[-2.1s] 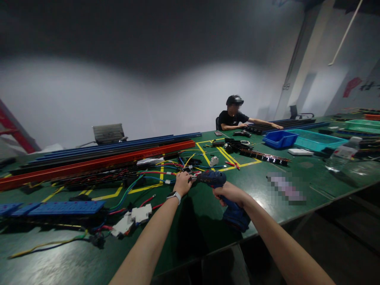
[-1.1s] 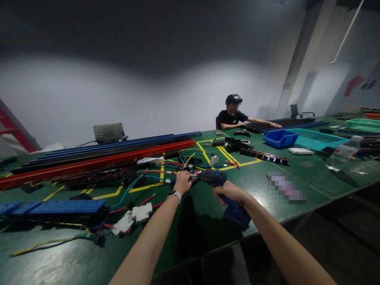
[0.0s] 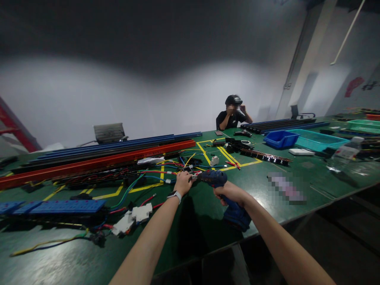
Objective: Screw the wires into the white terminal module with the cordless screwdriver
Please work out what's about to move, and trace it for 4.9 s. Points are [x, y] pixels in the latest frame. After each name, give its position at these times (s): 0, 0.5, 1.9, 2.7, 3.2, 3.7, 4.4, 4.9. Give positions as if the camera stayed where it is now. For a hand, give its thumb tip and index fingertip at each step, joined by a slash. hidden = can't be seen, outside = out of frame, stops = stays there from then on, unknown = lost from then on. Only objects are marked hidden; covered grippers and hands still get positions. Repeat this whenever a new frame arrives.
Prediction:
blue cordless screwdriver: [225, 193] [225, 193] [224, 194] [232, 192] [232, 190] [236, 194] stops
short red wire: [237, 165] [237, 165] [237, 165] [237, 165] [237, 165] [237, 165] [235, 164] [222, 158]
left hand: [195, 179]/[194, 177] [195, 179]/[194, 177] [194, 179]/[194, 178] [190, 180]/[193, 177] [190, 179]/[193, 175] [190, 179]/[193, 174] [189, 177]/[188, 171] [188, 177]/[187, 171]
right hand: [216, 194]/[218, 194] [216, 194]/[218, 194] [214, 194]/[217, 195] [221, 189]/[220, 185] [228, 192]/[225, 173] [232, 192]/[227, 178] [235, 167]/[235, 166] [210, 162]/[212, 159]

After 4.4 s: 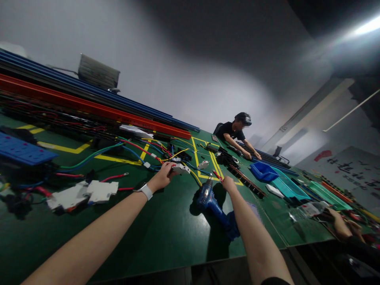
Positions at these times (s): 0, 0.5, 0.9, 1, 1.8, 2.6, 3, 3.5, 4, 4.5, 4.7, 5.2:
short red wire: [217, 175] [211, 166] [196, 169] [195, 169] [207, 168] hidden hidden [220, 177] [219, 176] [220, 179] [219, 178] [203, 164]
left hand: [176, 172]/[178, 165] [176, 173]/[177, 166] [176, 172]/[177, 166] [176, 172]/[177, 166] [174, 175]/[177, 166] [174, 173]/[177, 159] [173, 173]/[174, 159] stops
right hand: [222, 182]/[222, 181] [207, 168]/[209, 165] [191, 172]/[192, 168] [189, 171]/[191, 168] [205, 170]/[205, 169] [215, 175]/[216, 176] [213, 178]/[215, 176] [216, 181]/[217, 179] [214, 180]/[217, 176] [217, 174]/[218, 176] [216, 171]/[217, 174] [198, 164]/[199, 163]

